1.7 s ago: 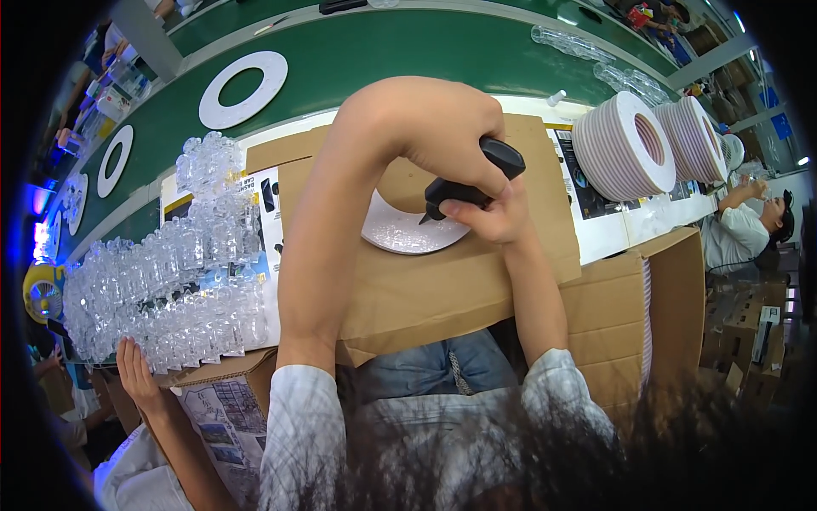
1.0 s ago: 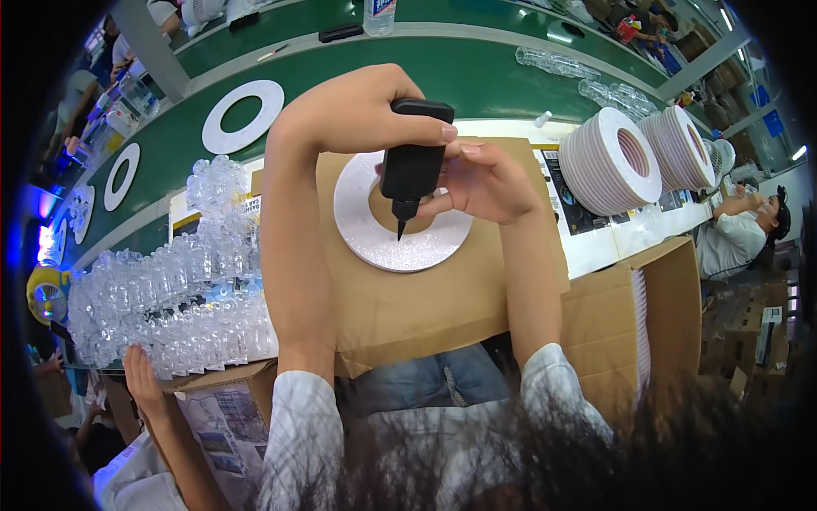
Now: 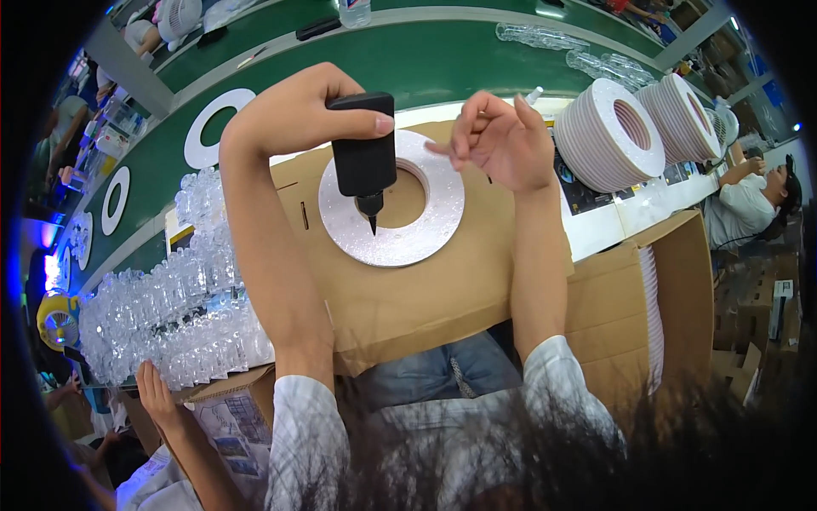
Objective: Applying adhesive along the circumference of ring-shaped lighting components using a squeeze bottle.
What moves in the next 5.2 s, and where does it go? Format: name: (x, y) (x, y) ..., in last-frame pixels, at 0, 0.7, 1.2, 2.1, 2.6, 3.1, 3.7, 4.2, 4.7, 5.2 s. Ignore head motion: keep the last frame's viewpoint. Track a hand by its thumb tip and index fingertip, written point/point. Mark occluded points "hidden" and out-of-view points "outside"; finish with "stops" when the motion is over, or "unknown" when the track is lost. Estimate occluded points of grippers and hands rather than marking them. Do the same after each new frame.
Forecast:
black squeeze bottle: (365, 151) (386, 154) (396, 160) (410, 169) (416, 171) (414, 172) (446, 155) (494, 142) (500, 142) (423, 180)
left hand: (381, 131)/(341, 138) (403, 135)/(363, 138) (411, 142)/(368, 140) (427, 166)/(385, 148) (433, 173)/(399, 157) (432, 171)/(399, 156) (423, 109)/(396, 111) (390, 153)/(393, 139) (401, 146)/(407, 144) (349, 154)/(362, 149)
right hand: (508, 96)/(459, 112) (477, 177)/(487, 176) (464, 154)/(477, 161) (395, 197)/(393, 158) (403, 198)/(400, 162) (402, 201)/(398, 158) (457, 161)/(426, 138) (522, 134)/(476, 130) (527, 140)/(479, 132) (412, 205)/(402, 162)

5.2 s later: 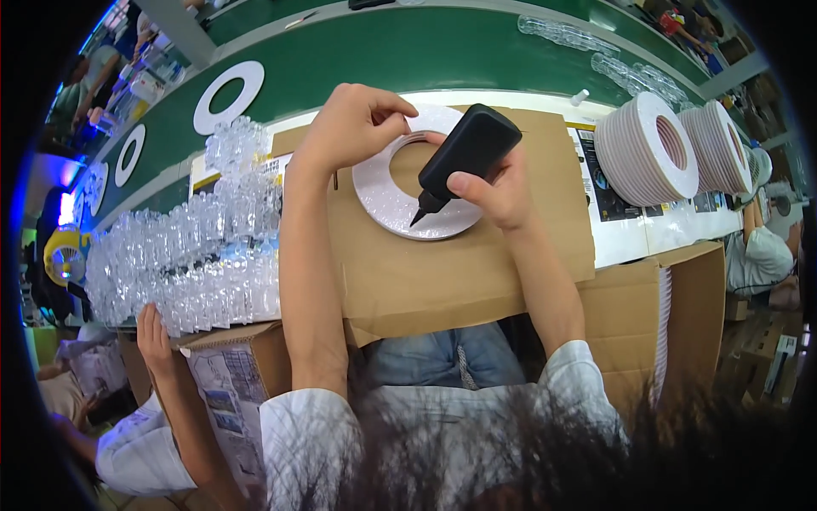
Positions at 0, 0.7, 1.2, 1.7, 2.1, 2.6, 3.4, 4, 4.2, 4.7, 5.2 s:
black squeeze bottle: (467, 157) (451, 170) (453, 169) (467, 171) (465, 173) (455, 160) (415, 123) (414, 122) (412, 123) (393, 127) (392, 129)
left hand: (395, 122)/(408, 120) (432, 181)/(454, 127) (454, 193)/(462, 159) (472, 199)/(483, 155) (469, 197)/(478, 160) (471, 181)/(474, 136) (426, 131)/(423, 104) (425, 130)/(422, 104) (422, 134)/(417, 105) (398, 142)/(395, 114) (400, 142)/(398, 116)
right hand: (452, 179)/(448, 137) (430, 201)/(428, 151) (436, 202)/(436, 184) (450, 204)/(451, 179) (448, 206)/(452, 186) (440, 194)/(439, 167) (404, 148)/(407, 128) (403, 147)/(406, 125) (399, 151)/(403, 129) (375, 159)/(384, 137) (376, 160)/(384, 140)

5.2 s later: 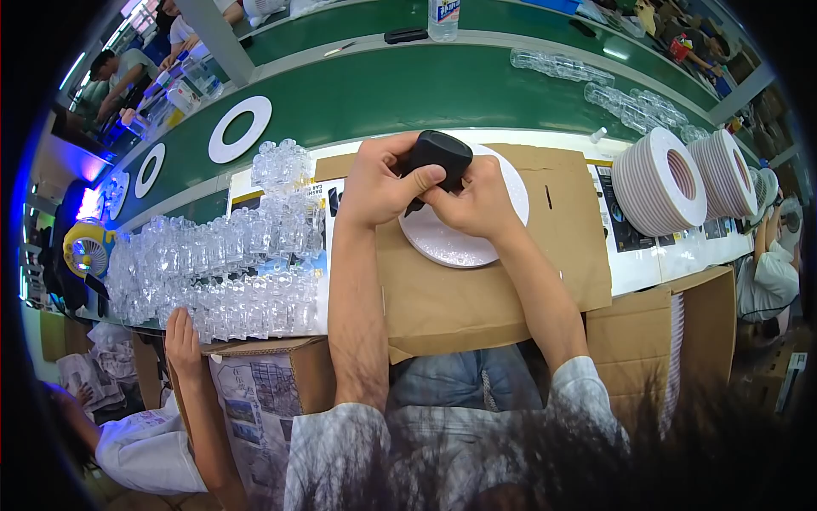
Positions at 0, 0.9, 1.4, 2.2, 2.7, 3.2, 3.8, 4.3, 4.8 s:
black squeeze bottle: (437, 162) (431, 126) (426, 131) (433, 133) (442, 133) (439, 129) (536, 107) (539, 123) (516, 119)
flat white ring: (463, 204) (463, 204) (463, 204) (463, 204) (463, 204) (463, 204) (450, 193) (312, 86) (287, 103)
left hand: (445, 175)/(442, 150) (443, 134)/(445, 112) (434, 137)/(436, 117) (447, 144)/(443, 119) (458, 141)/(455, 116) (450, 139)/(448, 114) (434, 165)/(410, 143) (302, 77)/(284, 66) (318, 39)/(300, 51)
right hand: (421, 190)/(428, 172) (418, 150)/(425, 136) (416, 155)/(425, 148) (424, 159)/(435, 145) (439, 158)/(451, 156) (436, 153)/(446, 141) (531, 103)/(520, 99) (542, 123)/(529, 115) (496, 124)/(498, 117)

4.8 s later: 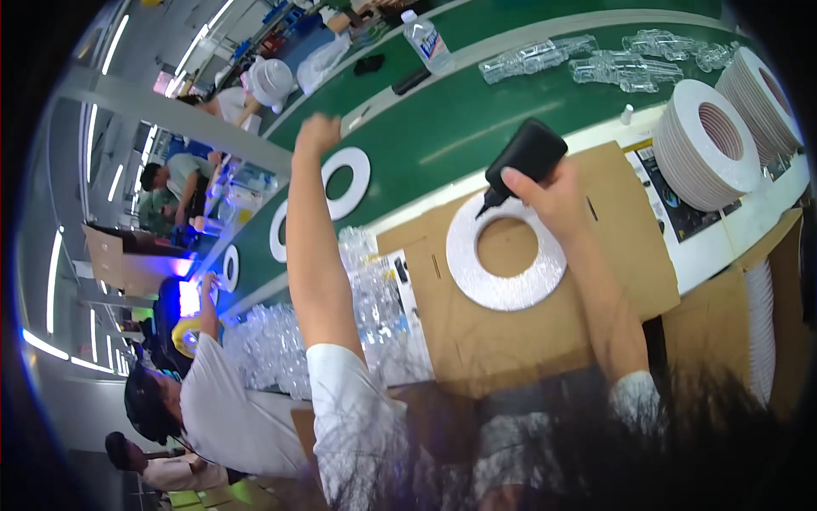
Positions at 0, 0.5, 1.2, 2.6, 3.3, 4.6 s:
black squeeze bottle: (525, 160) (488, 189) (478, 189) (457, 207) (456, 219) (465, 221)
left hand: (338, 121)/(329, 135) (511, 177)/(491, 173) (482, 175)/(475, 185) (462, 193)/(454, 204) (465, 201)/(453, 216) (473, 203)/(467, 221)
right hand: (506, 175)/(509, 162) (467, 223)/(472, 205) (470, 232)/(474, 220) (458, 243)/(464, 237) (456, 264)/(460, 251) (466, 258)/(472, 250)

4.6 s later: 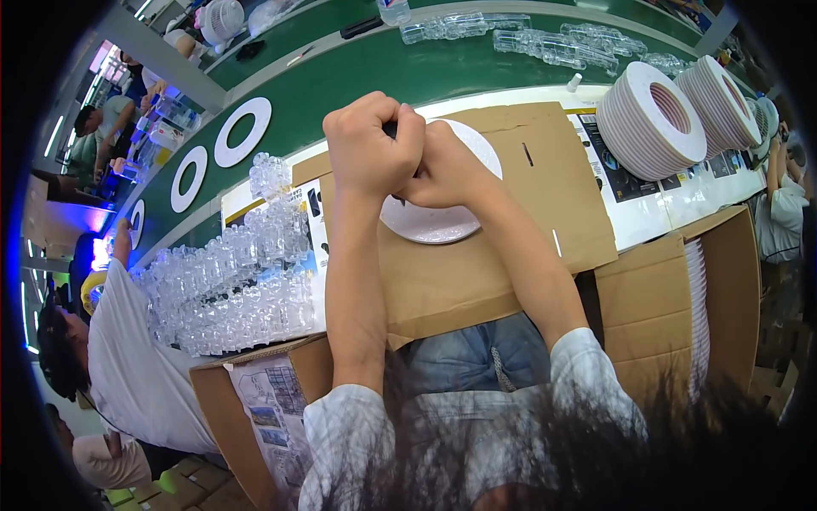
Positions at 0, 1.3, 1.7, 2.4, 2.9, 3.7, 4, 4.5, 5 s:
black squeeze bottle: (392, 134) (416, 156) (424, 149) (431, 159) (439, 171) (439, 172) (439, 169) (426, 171) (503, 126)
left hand: (405, 111)/(395, 131) (410, 108)/(405, 126) (440, 119)/(426, 138) (435, 119)/(421, 144) (445, 123)/(433, 145) (443, 125)/(436, 139) (444, 129)/(434, 141) (438, 129)/(430, 141) (540, 93)/(509, 99)
right hand: (388, 180)/(394, 172) (404, 183)/(411, 171) (419, 194)/(420, 175) (425, 194)/(431, 180) (425, 202)/(430, 185) (425, 200)/(424, 183) (421, 201)/(415, 181) (417, 198)/(414, 181) (475, 148)/(479, 122)

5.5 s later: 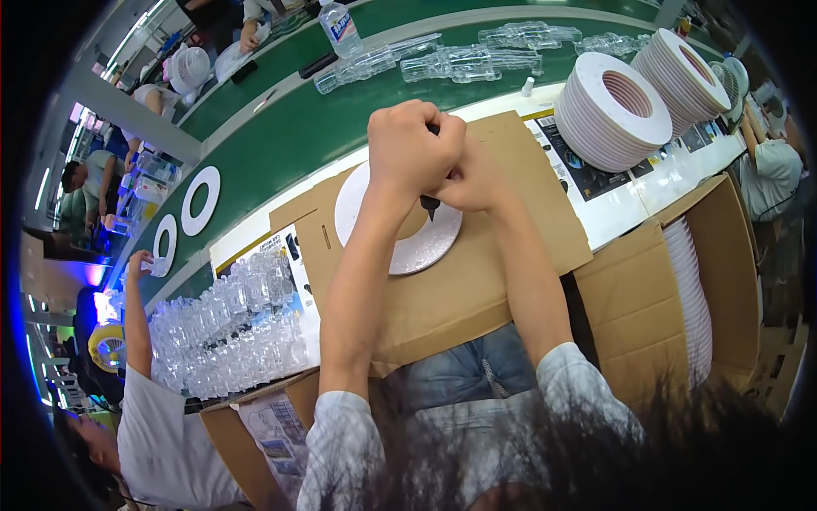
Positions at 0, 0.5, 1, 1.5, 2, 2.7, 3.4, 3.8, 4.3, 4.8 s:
black squeeze bottle: (433, 158) (445, 150) (438, 145) (442, 156) (443, 155) (444, 165) (443, 148) (463, 132) (495, 124) (494, 138)
flat white ring: (398, 213) (398, 213) (398, 213) (398, 213) (398, 213) (398, 213) (398, 213) (393, 212) (272, 149) (229, 187)
left hand: (445, 118)/(435, 130) (457, 119)/(443, 131) (450, 118)/(437, 129) (459, 118)/(449, 131) (451, 117)/(442, 132) (452, 117)/(442, 135) (443, 103)/(435, 103) (375, 198)/(349, 177) (248, 149)/(233, 136) (219, 175)/(207, 167)
right hand: (423, 184)/(420, 165) (429, 178)/(430, 162) (429, 176)/(431, 166) (435, 180)/(438, 168) (436, 180)/(444, 172) (434, 186)/(430, 166) (430, 172)/(433, 156) (451, 139)/(444, 120) (498, 124)/(467, 114) (515, 134)/(474, 127)

